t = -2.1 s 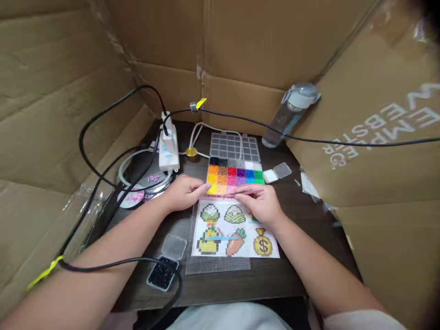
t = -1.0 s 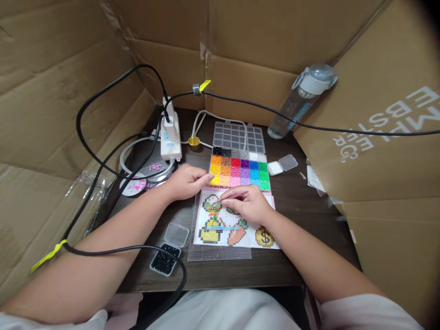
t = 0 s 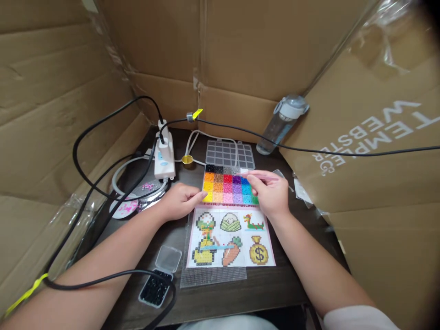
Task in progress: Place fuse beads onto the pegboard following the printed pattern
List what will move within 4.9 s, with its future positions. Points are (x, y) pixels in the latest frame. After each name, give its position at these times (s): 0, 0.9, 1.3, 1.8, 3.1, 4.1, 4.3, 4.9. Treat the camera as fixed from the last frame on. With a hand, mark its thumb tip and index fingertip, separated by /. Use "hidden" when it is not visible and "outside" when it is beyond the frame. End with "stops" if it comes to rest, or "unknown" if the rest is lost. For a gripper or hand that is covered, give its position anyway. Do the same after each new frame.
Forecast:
pink tweezers: (256, 176) (250, 171) (246, 191) (257, 209) (257, 206) (235, 182) (231, 178) (231, 179)
right hand: (246, 175)/(243, 175) (244, 167)/(243, 167) (237, 194)/(236, 191) (251, 213)/(249, 214) (253, 207)/(252, 207) unknown

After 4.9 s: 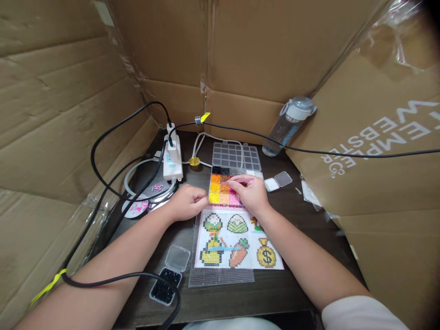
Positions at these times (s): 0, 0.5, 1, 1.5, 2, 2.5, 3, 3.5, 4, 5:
pink tweezers: (238, 181) (250, 185) (249, 204) (249, 205) (253, 190) (254, 183) (288, 235) (285, 240) (285, 240) (250, 174)
right hand: (227, 181)/(228, 183) (239, 189)/(238, 189) (244, 206)/(242, 206) (243, 206)/(242, 206) (244, 191)/(241, 189) (246, 183)/(243, 182) (280, 238)/(277, 236) (277, 241)/(274, 240) (276, 240)/(274, 241) (243, 175)/(241, 175)

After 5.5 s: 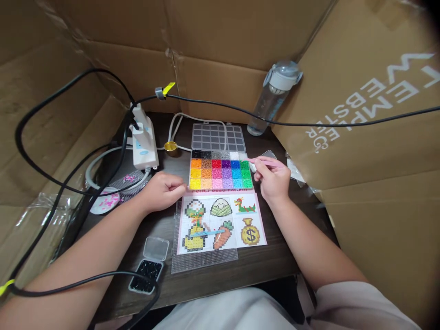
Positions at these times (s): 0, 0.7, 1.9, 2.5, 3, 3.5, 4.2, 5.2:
pink tweezers: (260, 161) (261, 162) (256, 162) (256, 164) (255, 163) (245, 165) (224, 177) (224, 176)
right hand: (256, 158)/(256, 159) (255, 160)/(256, 157) (251, 161)/(251, 160) (251, 160)/(252, 160) (249, 161)/(250, 161) (239, 165)/(238, 163) (215, 177)/(212, 175) (214, 177)/(213, 175)

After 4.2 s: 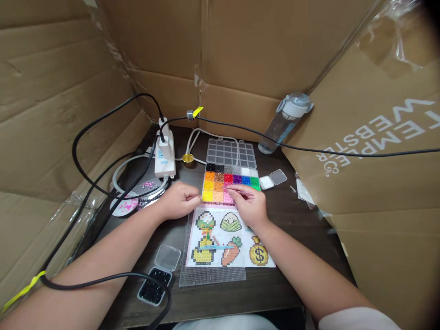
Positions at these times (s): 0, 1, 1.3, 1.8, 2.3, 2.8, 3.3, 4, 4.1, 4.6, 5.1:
pink tweezers: (239, 191) (238, 190) (244, 189) (259, 183) (237, 205) (223, 217) (240, 196) (241, 185) (246, 184) (249, 176) (222, 176)
right hand: (230, 190)/(227, 188) (229, 190)/(228, 188) (235, 188)/(233, 187) (254, 182)/(253, 181) (230, 206)/(229, 203) (216, 221)/(213, 219) (232, 196)/(231, 195) (234, 186)/(232, 183) (239, 184)/(237, 181) (240, 175)/(238, 175) (216, 177)/(213, 176)

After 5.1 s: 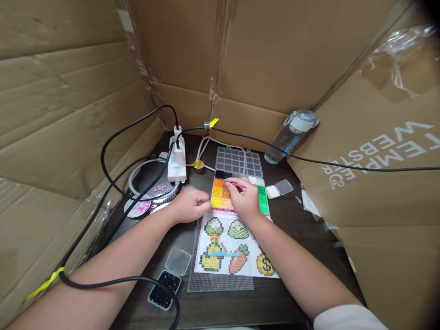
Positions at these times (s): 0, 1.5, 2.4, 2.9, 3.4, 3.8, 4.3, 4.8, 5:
pink tweezers: (232, 182) (233, 184) (263, 207) (256, 213) (232, 223) (251, 213) (266, 202) (261, 205) (260, 205)
right hand: (227, 183)/(224, 182) (227, 184)/(223, 183) (259, 208)/(259, 206) (249, 213)/(248, 212) (227, 225)/(223, 224) (243, 212)/(242, 210) (259, 203)/(258, 201) (253, 206)/(252, 204) (253, 206)/(252, 204)

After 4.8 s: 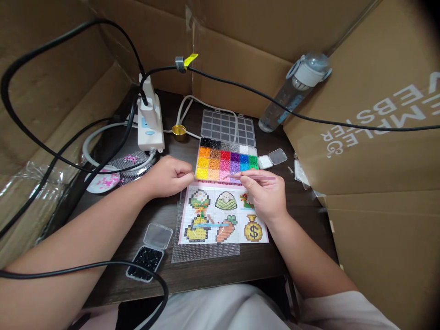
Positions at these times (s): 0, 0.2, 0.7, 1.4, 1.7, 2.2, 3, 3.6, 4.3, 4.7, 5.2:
pink tweezers: (249, 176) (248, 176) (219, 195) (218, 198) (218, 197) (240, 178) (265, 163) (234, 160) (220, 164) (224, 163) (222, 156)
right hand: (240, 176)/(239, 175) (240, 176)/(239, 175) (212, 199)/(207, 196) (210, 202)/(205, 200) (210, 201)/(206, 198) (232, 179)/(231, 176) (262, 159)/(259, 160) (225, 159)/(221, 159) (212, 164)/(207, 162) (216, 162)/(211, 159) (215, 155)/(211, 152)

